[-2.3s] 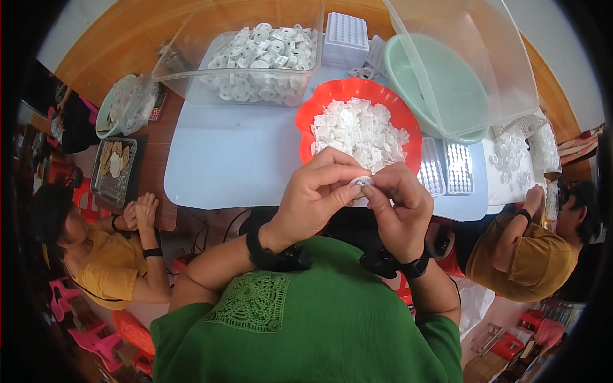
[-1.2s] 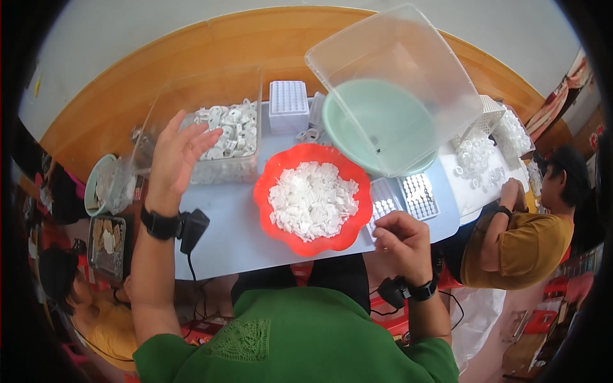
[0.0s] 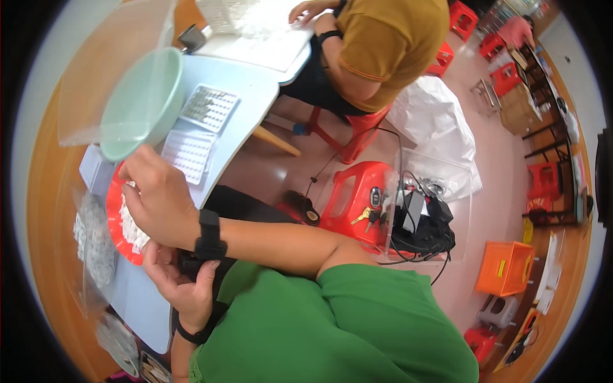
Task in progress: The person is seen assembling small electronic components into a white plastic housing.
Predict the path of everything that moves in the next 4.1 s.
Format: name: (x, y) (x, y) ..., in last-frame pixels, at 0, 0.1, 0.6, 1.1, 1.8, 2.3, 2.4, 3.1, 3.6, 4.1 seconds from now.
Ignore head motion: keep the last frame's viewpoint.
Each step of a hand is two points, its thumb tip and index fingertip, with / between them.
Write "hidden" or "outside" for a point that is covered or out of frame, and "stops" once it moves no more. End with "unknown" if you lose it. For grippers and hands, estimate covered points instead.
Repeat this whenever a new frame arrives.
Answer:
black strap-on camera with cable: (193, 260) (202, 254) (222, 246) (250, 251) (253, 235) (271, 215) (276, 204) hidden hidden hidden
left hand: (213, 260)/(156, 233) (223, 253)/(171, 233) (230, 244)/(202, 222) (263, 258)/(233, 231) (268, 242)/(239, 222) (278, 223)/(259, 209) (278, 219)/(264, 208) (214, 213)/(202, 197) (230, 207)/(224, 195) (229, 207)/(224, 198)
right hand: (132, 186)/(130, 178) (143, 168)/(143, 161) (179, 164)/(178, 159) (249, 246)/(247, 231) (244, 215)/(235, 191) (245, 133)/(239, 126) (255, 125)/(240, 127) (217, 142)/(217, 137) (219, 150)/(220, 145) (216, 160)/(216, 155)

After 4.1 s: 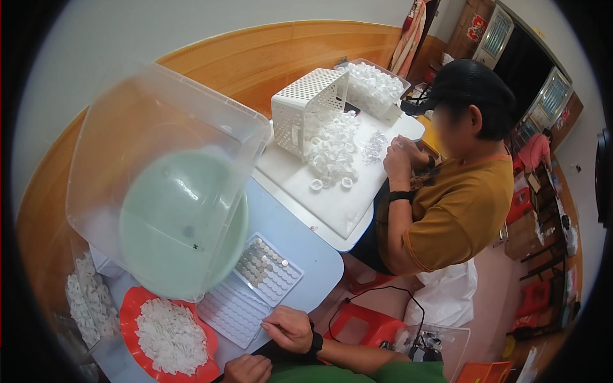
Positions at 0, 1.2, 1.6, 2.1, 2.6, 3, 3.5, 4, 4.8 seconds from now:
black strap-on camera with cable: hidden hidden hidden outside outside outside outside (314, 223) (278, 259)
left hand: (270, 365)/(268, 361) (269, 365)/(269, 362) (271, 368)/(257, 350) outside/(284, 370) outside outside outside outside outside
right hand: (265, 324)/(267, 322) (266, 323)/(267, 321) (272, 315)/(273, 316) (265, 338)/(265, 335) (278, 377)/(273, 370) outside/(311, 382) outside (310, 238)/(321, 221) outside

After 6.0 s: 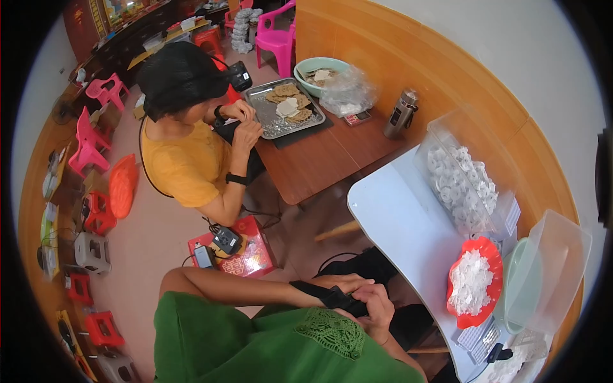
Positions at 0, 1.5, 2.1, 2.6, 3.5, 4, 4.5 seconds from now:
black strap-on camera with cable: (338, 300) (408, 226) (417, 188) (418, 183) stops
left hand: (352, 315)/(375, 282) (360, 247)/(377, 235) (403, 202)/(412, 176) (400, 202)/(408, 173) (398, 212)/(412, 195) (414, 232)/(431, 215) (411, 254)/(423, 236)
right hand: (335, 307)/(356, 297) (411, 227)/(419, 235) (405, 216)/(432, 205) (461, 304)/(467, 299) (460, 321)/(466, 320) (461, 341)/(466, 337) (479, 322)/(478, 322)

